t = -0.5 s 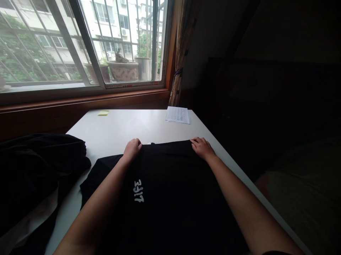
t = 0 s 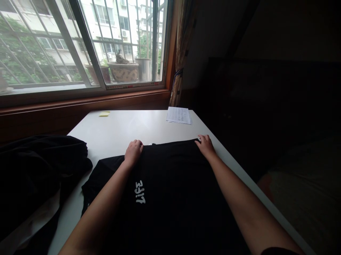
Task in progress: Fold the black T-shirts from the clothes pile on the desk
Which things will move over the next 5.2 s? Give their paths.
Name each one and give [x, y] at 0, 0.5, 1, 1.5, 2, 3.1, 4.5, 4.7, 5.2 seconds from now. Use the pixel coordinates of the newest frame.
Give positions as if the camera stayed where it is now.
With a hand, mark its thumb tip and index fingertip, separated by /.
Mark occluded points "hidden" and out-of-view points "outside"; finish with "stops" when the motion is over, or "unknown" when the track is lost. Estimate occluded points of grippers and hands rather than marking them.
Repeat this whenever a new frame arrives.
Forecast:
right hand: [196, 141]/[196, 138] [197, 140]/[199, 138] [194, 140]/[195, 136] [196, 139]/[195, 134] [195, 139]/[195, 137] [197, 137]/[197, 136] [189, 140]/[185, 139] [183, 144]/[178, 141] [173, 148]/[170, 141]

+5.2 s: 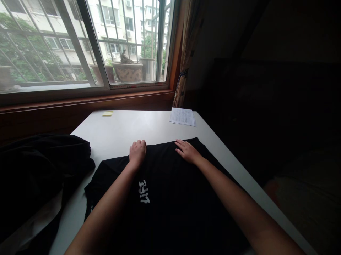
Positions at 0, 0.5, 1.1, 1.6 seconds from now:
left hand: [145, 146]/[146, 146] [170, 154]/[170, 146] [171, 153]/[167, 144] [168, 151]/[164, 143]
right hand: [176, 150]/[173, 143] [179, 149]/[177, 142] [193, 143]/[193, 138] [193, 143]/[194, 138]

